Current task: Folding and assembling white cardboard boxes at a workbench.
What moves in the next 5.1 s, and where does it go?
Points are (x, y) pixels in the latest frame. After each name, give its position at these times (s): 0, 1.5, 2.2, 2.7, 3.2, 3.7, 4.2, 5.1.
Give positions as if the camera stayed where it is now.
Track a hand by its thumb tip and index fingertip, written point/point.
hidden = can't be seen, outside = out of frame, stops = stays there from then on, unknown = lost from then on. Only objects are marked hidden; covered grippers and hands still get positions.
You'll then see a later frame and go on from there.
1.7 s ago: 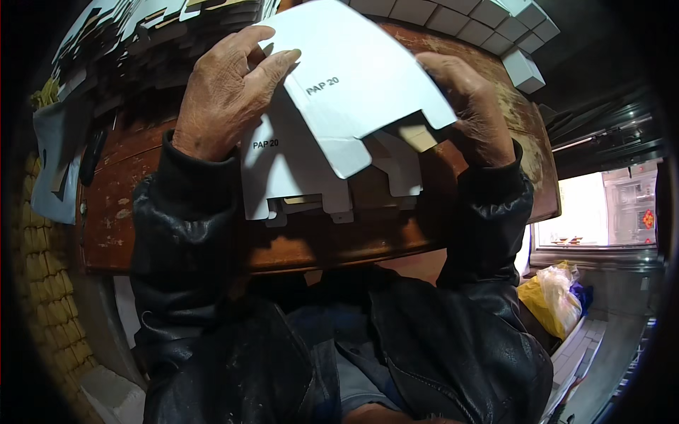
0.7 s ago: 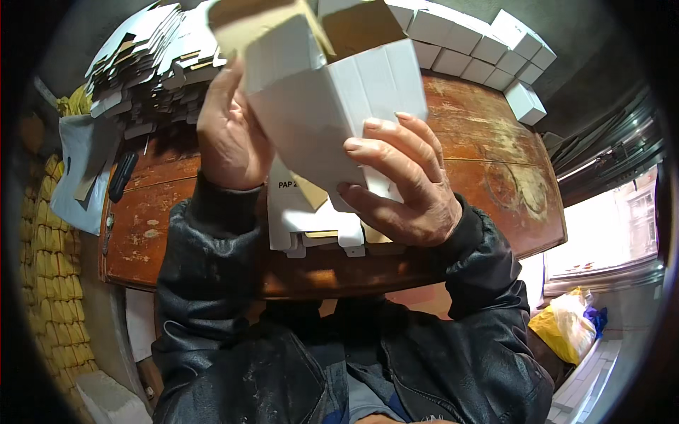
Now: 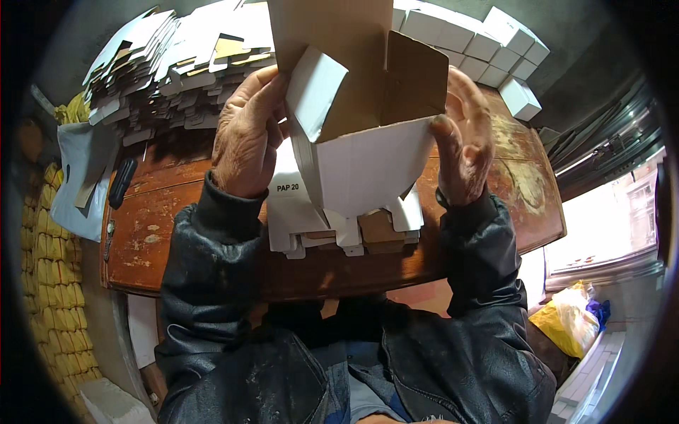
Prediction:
white cardboard box: (361, 127) (370, 150) (380, 156) (376, 159) (373, 163) (369, 170) (365, 171) (364, 183)
left hand: (279, 77)/(297, 70) (364, 138)/(342, 93) (365, 127)/(336, 94) (364, 132)/(319, 83) (340, 120)/(339, 87) (342, 124)/(351, 101) (333, 115)/(343, 98) (338, 134)/(347, 134)
right hand: (433, 120)/(448, 77) (440, 122)/(405, 110) (475, 148)/(456, 107) (449, 115)/(441, 98) (426, 119)/(423, 99) (415, 129)/(416, 105) (412, 145)/(406, 107) (397, 163)/(398, 136)

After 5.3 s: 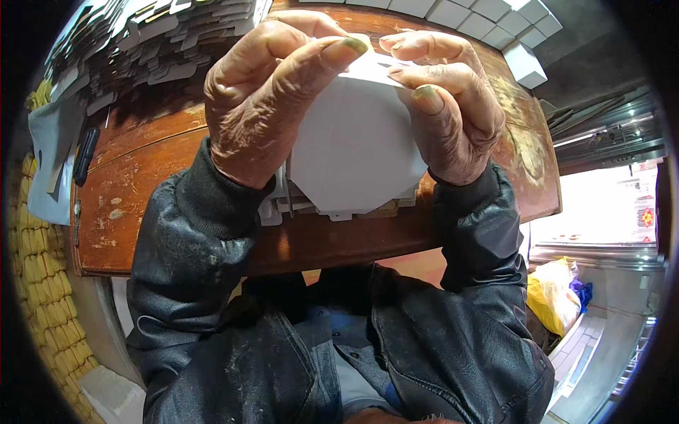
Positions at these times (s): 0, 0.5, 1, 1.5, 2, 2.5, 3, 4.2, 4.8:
white cardboard box: (353, 132) (345, 100) (362, 105) (347, 94) (353, 94) (351, 93) (347, 92) (354, 86) (354, 100)
left hand: (322, 53)/(336, 71) (274, 41)/(281, 20) (258, 31)/outside (259, 16)/(282, 23) (241, 8)/outside (251, 1)/outside (314, 58)/outside (338, 63)/(337, 19) (336, 73)/(329, 57)
right hand: (403, 107)/(402, 76) (450, 54)/(404, 16) (451, 31)/(397, 34) (388, 61)/(388, 64) (488, 84)/(473, 11) (420, 66)/(447, 33) (396, 72)/(417, 34) (388, 76)/(395, 47) (387, 72)/(404, 29)

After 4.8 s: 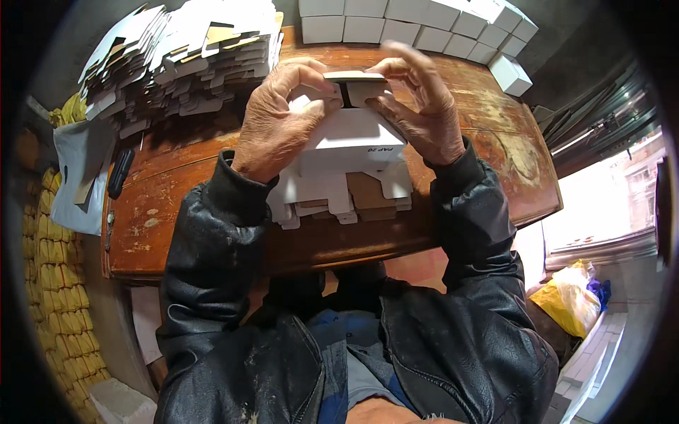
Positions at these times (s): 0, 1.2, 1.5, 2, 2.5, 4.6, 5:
left hand: (335, 105)/(329, 94) (336, 116)/(339, 101) (337, 115)/(341, 100) (335, 97)/(337, 82) (327, 92)/(323, 74) (309, 93)/(318, 81) (296, 85)/(318, 86)
right hand: (373, 101)/(381, 66) (365, 114)/(365, 95) (361, 116)/(361, 92) (363, 105)/(362, 90) (356, 102)/(358, 75) (361, 97)/(353, 64) (381, 166)/(358, 77)

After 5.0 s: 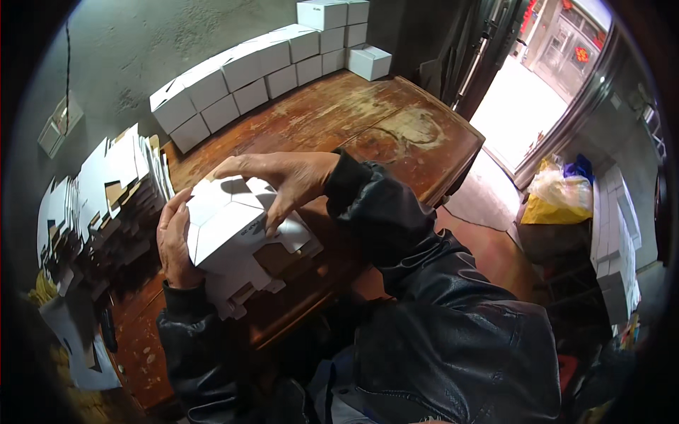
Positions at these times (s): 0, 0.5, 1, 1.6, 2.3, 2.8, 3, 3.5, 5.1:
white cardboard box: (228, 223) (236, 218) (217, 180) (284, 52) (304, 6) (280, 18) (281, 22) (284, 21) (287, 19)
left hand: (180, 209)/(198, 197) (180, 213)/(191, 197) (171, 222)/(166, 181) (201, 207)/(192, 187) (217, 216)/(205, 195) (229, 225)/(214, 201) (232, 226)/(216, 202) (236, 229)/(221, 205) (236, 239)/(226, 215)
right hand: (270, 234)/(214, 177) (259, 236)/(210, 177) (259, 185)/(234, 130) (312, 55)/(330, 41) (315, 5)/outside (284, 19)/(311, 1) (287, 22)/(312, 7) (290, 22)/(312, 4) (289, 40)/(318, 26)

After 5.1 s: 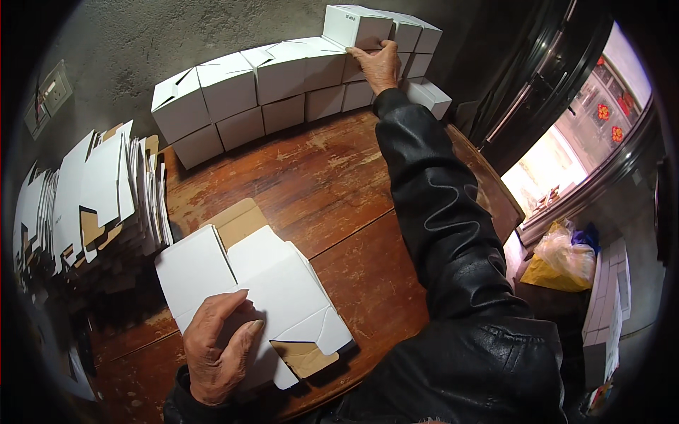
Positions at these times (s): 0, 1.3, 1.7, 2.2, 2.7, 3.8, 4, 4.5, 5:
white cardboard box: (356, 26) (373, 47) stops
white cardboard box: (246, 286) (246, 286) (256, 290) (266, 292) (251, 282) (247, 332) (237, 317) (235, 327) (227, 325)
left hand: (255, 327)/(244, 295) (201, 294)/(187, 274) (206, 284)/(178, 284) (193, 287)/(176, 260) (198, 324)/(142, 237) (137, 380)/(149, 247) (168, 381)/(183, 256) outside/(164, 254) outside/(129, 243)
right hand: (346, 51)/(383, 44) (304, 232)/(308, 221) (303, 252)/(315, 245) (301, 246)/(314, 234) (309, 243)/(303, 215) (311, 358)/(313, 337) (262, 344)/(268, 320) (261, 340)/(231, 337) (243, 373)/(224, 372)

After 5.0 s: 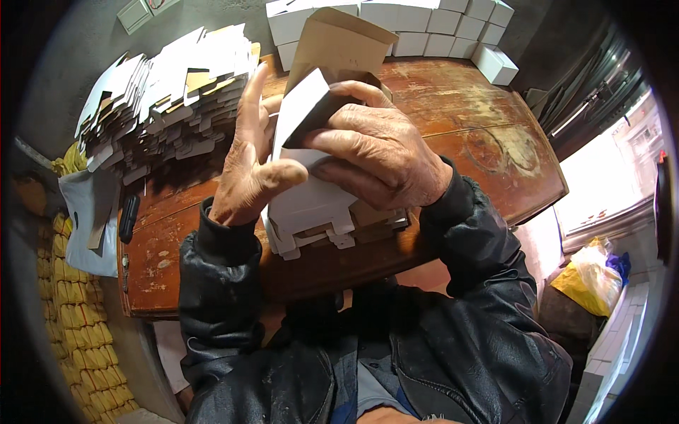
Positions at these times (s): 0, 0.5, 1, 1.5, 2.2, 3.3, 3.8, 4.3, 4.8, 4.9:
white cardboard box: (318, 138) (317, 143) (321, 147) (327, 156) (331, 152) (343, 158) (339, 154) (330, 133) (325, 148) (323, 149)
left hand: (307, 179)/(257, 67) (317, 194)/(306, 94) (302, 141)/(281, 97) (316, 152)/(293, 112) (270, 128)/(252, 95) (273, 125)/(285, 84) (286, 131)/(277, 111) (262, 106)/(278, 105) (261, 113)/(257, 84) (277, 122)/(254, 83)
right hand: (320, 173)/(311, 152) (318, 182)/(310, 156) (366, 104)/(382, 56) (372, 85)/(384, 54) (357, 103)/(352, 94) (375, 100)/(361, 79) (369, 90)/(362, 75) (355, 118)/(359, 118) (390, 82)/(381, 83) (394, 80)/(382, 77)

